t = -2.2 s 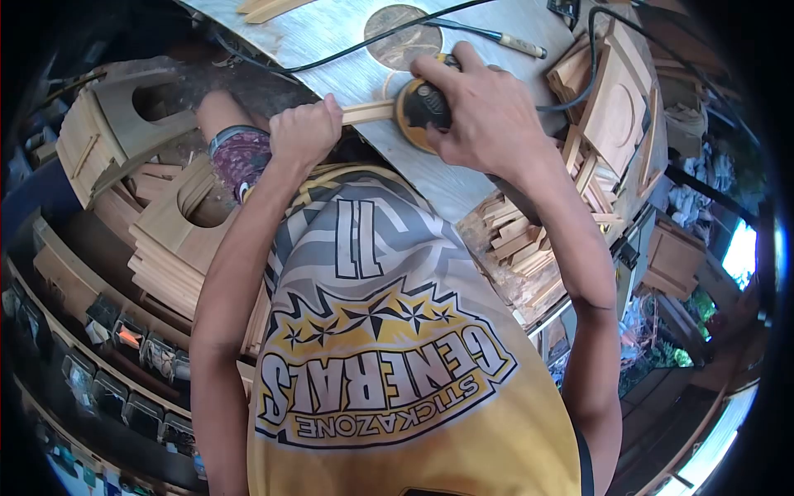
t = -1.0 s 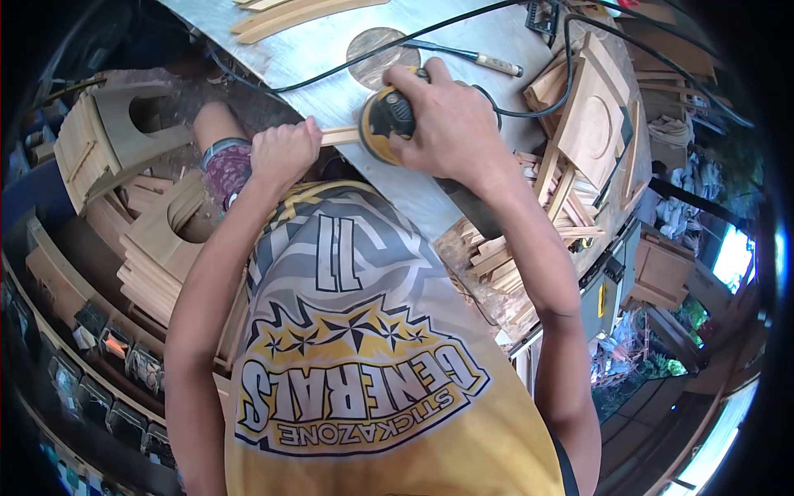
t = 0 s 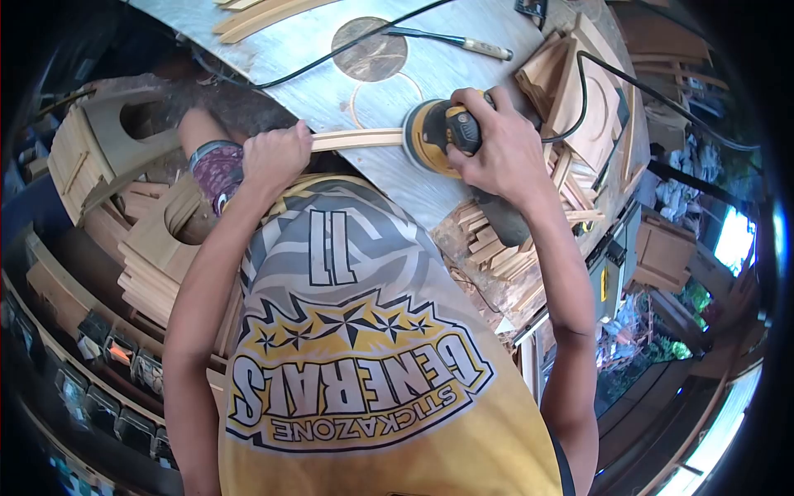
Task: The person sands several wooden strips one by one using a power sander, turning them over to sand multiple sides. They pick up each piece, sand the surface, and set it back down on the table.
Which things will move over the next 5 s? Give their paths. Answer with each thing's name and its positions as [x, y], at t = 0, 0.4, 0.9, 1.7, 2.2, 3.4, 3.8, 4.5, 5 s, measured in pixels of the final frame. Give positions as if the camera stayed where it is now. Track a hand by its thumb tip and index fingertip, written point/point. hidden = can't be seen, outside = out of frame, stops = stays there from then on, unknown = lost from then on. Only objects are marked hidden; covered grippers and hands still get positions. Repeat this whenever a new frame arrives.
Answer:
yellow and black power sander: [447, 136] [447, 127] [401, 138] [469, 103] [448, 100] [481, 94] [482, 86] [491, 117] [397, 134]
curved grooved wooden strip: [347, 139] [343, 138] [346, 140] [318, 141] [337, 74] [549, 215] stops
curved grooved wooden strip: [275, 16] [275, 16] [275, 16] [275, 16] [275, 16] [322, 1] outside [344, 155] [343, 146]
left hand: [306, 121]/[294, 143] [299, 123]/[285, 142] [314, 120]/[298, 141] [164, 169]/[168, 200] [126, 147]/[131, 158] [283, 19]/[280, 1] [282, 14]/[278, 7] [319, 150]/[301, 162] [325, 132]/[306, 152]
right hand: [455, 146]/[455, 99] [456, 139]/[456, 90] [408, 157]/[402, 106] [476, 119]/[485, 67] [441, 102]/[461, 59] [461, 97]/[498, 66] [463, 93]/[503, 60] [483, 122]/[517, 83] [390, 156]/[397, 93]

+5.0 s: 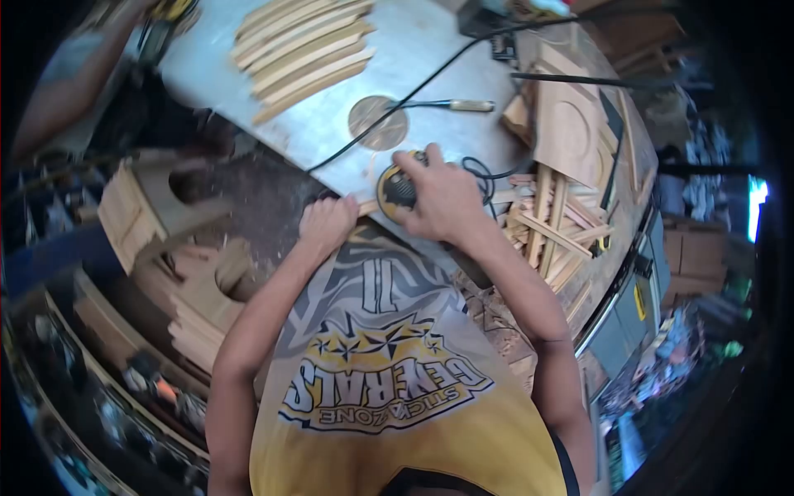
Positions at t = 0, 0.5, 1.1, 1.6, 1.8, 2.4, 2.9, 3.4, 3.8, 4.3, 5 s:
yellow and black power sander: [403, 191] [416, 188] [391, 194] [391, 190] [431, 179] [400, 176] [389, 177] [452, 166] [452, 153] [459, 156] [466, 156]
curved grooved wooden strip: [368, 207] [375, 197] [364, 200] [363, 202] [377, 197] [370, 200] [366, 202] [343, 175] [325, 116] [399, 110] [371, 207]
left hand: [353, 196]/[340, 215] [352, 191]/[339, 214] [349, 191]/[339, 216] [351, 190]/[340, 211] [348, 190]/[339, 212] [348, 191]/[336, 213] [351, 190]/[337, 212] [312, 183]/[300, 196] [303, 166]/[295, 144] [403, 116]/[393, 75] [343, 229]/[336, 225]
right hand: [400, 209]/[398, 159] [423, 202]/[415, 156] [404, 211]/[388, 169] [401, 209]/[387, 168] [444, 190]/[439, 149] [408, 189]/[396, 148] [399, 191]/[384, 149] [457, 176]/[454, 136] [451, 167]/[455, 120] [451, 165]/[461, 127] [464, 164]/[477, 124]

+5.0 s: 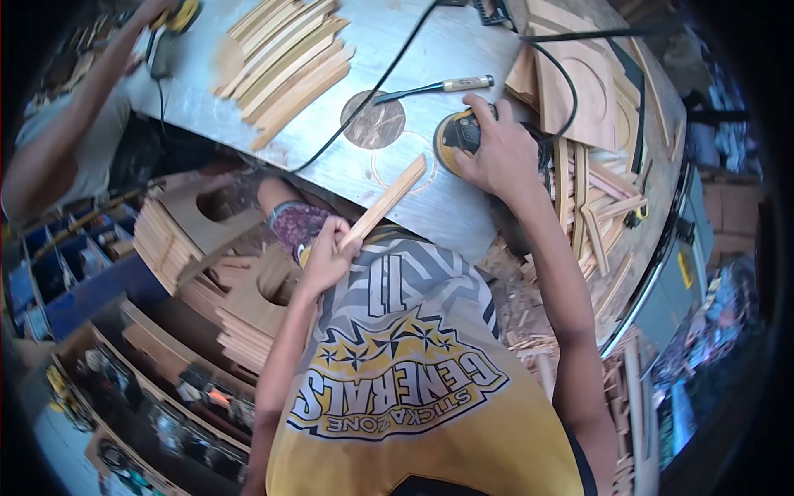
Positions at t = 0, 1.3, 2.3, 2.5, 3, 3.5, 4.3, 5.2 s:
yellow and black power sander: [464, 140] [375, 189] [411, 168] [382, 182] [463, 145] [388, 183] [449, 136] [424, 123]
curved grooved wooden strip: [380, 207] [369, 198] [383, 194] [376, 197] [392, 194] [382, 204] [285, 230] [486, 183]
left hand: [354, 234]/[347, 231] [349, 189]/[348, 211] [348, 189]/[348, 210] [349, 190]/[349, 212] [354, 193]/[349, 217] [356, 194]/[352, 216] [252, 264]/[253, 274] [416, 229]/[413, 219]
right hand: [463, 149]/[469, 102] [386, 196]/[358, 162] [418, 165]/[398, 127] [394, 186]/[372, 146] [465, 143]/[456, 99] [402, 187]/[382, 149] [457, 145]/[444, 98] [437, 136]/[436, 96]

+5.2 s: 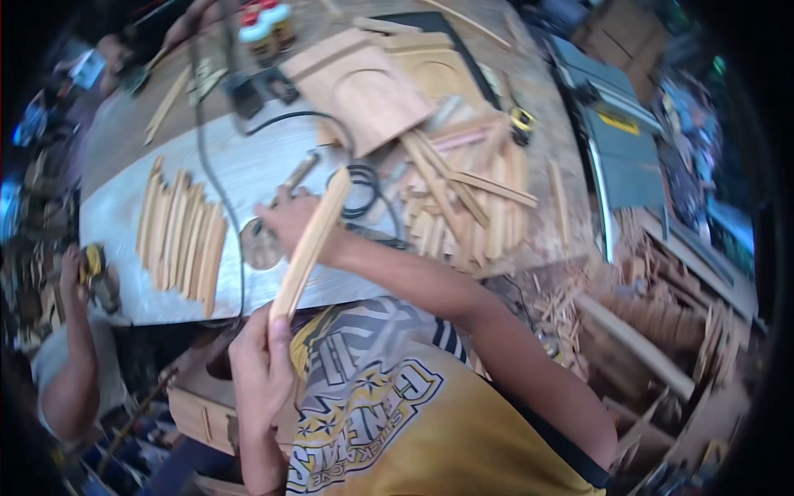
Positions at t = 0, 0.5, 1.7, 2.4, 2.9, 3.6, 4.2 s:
yellow and black power sander: [275, 229] [301, 222] [273, 305] [273, 307] [293, 237] [290, 214] [288, 202]
curved grooved wooden strip: [310, 248] [384, 215] [295, 302] [292, 305] [278, 364] [436, 168] hidden
curved grooved wooden strip: [215, 265] [215, 265] [215, 265] [215, 265] [215, 265] [215, 265] [221, 250]
left hand: [278, 315]/[284, 307] [331, 281]/[330, 257] [274, 303]/[290, 313] [270, 302]/[291, 311] [260, 393]/[277, 396] [437, 193]/[428, 197] [219, 272]/[207, 266]
right hand: [290, 230]/[269, 205] [307, 242]/[284, 209] [287, 305]/[255, 299] [283, 307]/[253, 298] [301, 245]/[272, 218] [282, 214]/[274, 190] [291, 222]/[276, 182]

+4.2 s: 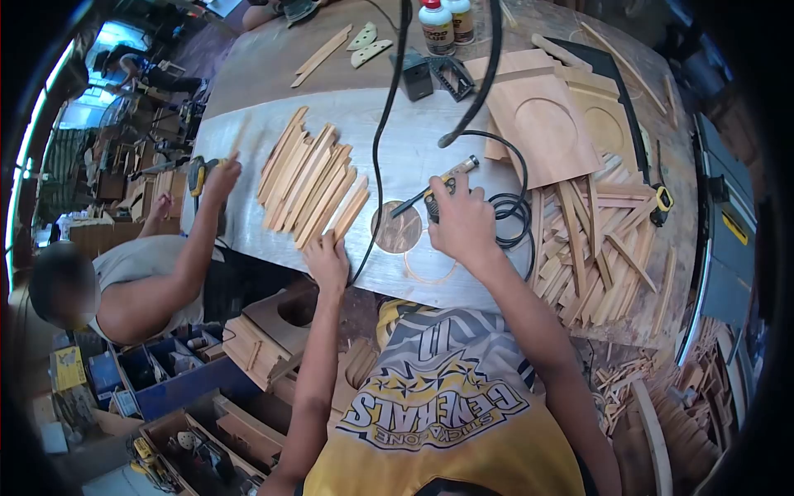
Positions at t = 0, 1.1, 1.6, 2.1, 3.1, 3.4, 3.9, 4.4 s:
yellow and black power sander: [442, 203] [440, 239] [400, 272] [401, 287] [409, 286] [418, 283] [453, 263] [426, 284]
curved grooved wooden strip: [349, 216] [410, 304] [415, 289] [418, 289] [418, 290] [421, 289] [430, 277] [432, 285]
left hand: [341, 237]/[330, 227] [373, 308]/[379, 325] [384, 291]/[386, 303] [387, 292]/[393, 302] [390, 291]/[395, 304] [390, 292]/[395, 304] [387, 287]/[393, 298] [396, 289]/[403, 297]
right hand: [438, 223]/[436, 181] [434, 243]/[428, 202] [405, 278]/[382, 245] [413, 295]/[387, 269] [425, 298]/[393, 275] [435, 296]/[405, 270] [451, 256]/[436, 217] [420, 283]/[400, 246]

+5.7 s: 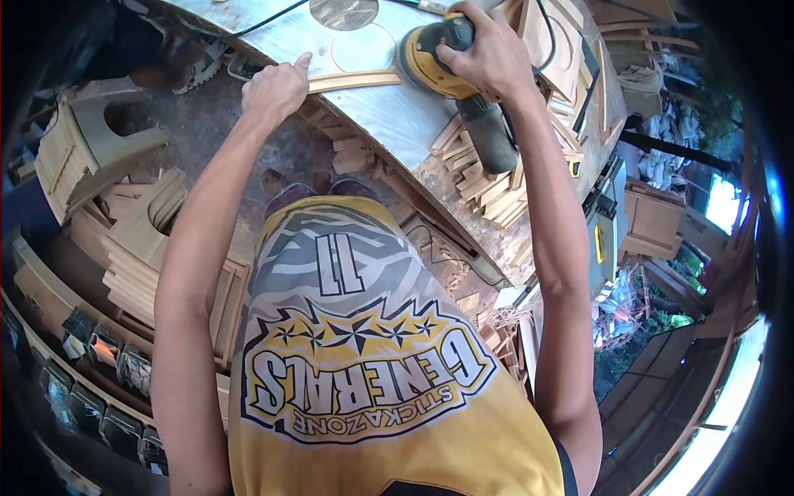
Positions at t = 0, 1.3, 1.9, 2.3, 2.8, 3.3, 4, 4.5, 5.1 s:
yellow and black power sander: [444, 57] [396, 29] [410, 26] [427, 23] [432, 35] [425, 39] [414, 47] [370, 38] [343, 49]
curved grooved wooden strip: [345, 81] hidden hidden [329, 101] [331, 91] [320, 85] [322, 65] [318, 69] [307, 70]
left hand: [309, 50]/[284, 77] outside unknown
right hand: [449, 51]/[457, 9] [394, 27]/outside [407, 21]/outside [419, 22]/outside [429, 35]/[442, 3] [422, 36]/[433, 1] [410, 35]/[430, 1] [375, 33]/outside [348, 50]/[343, 13]

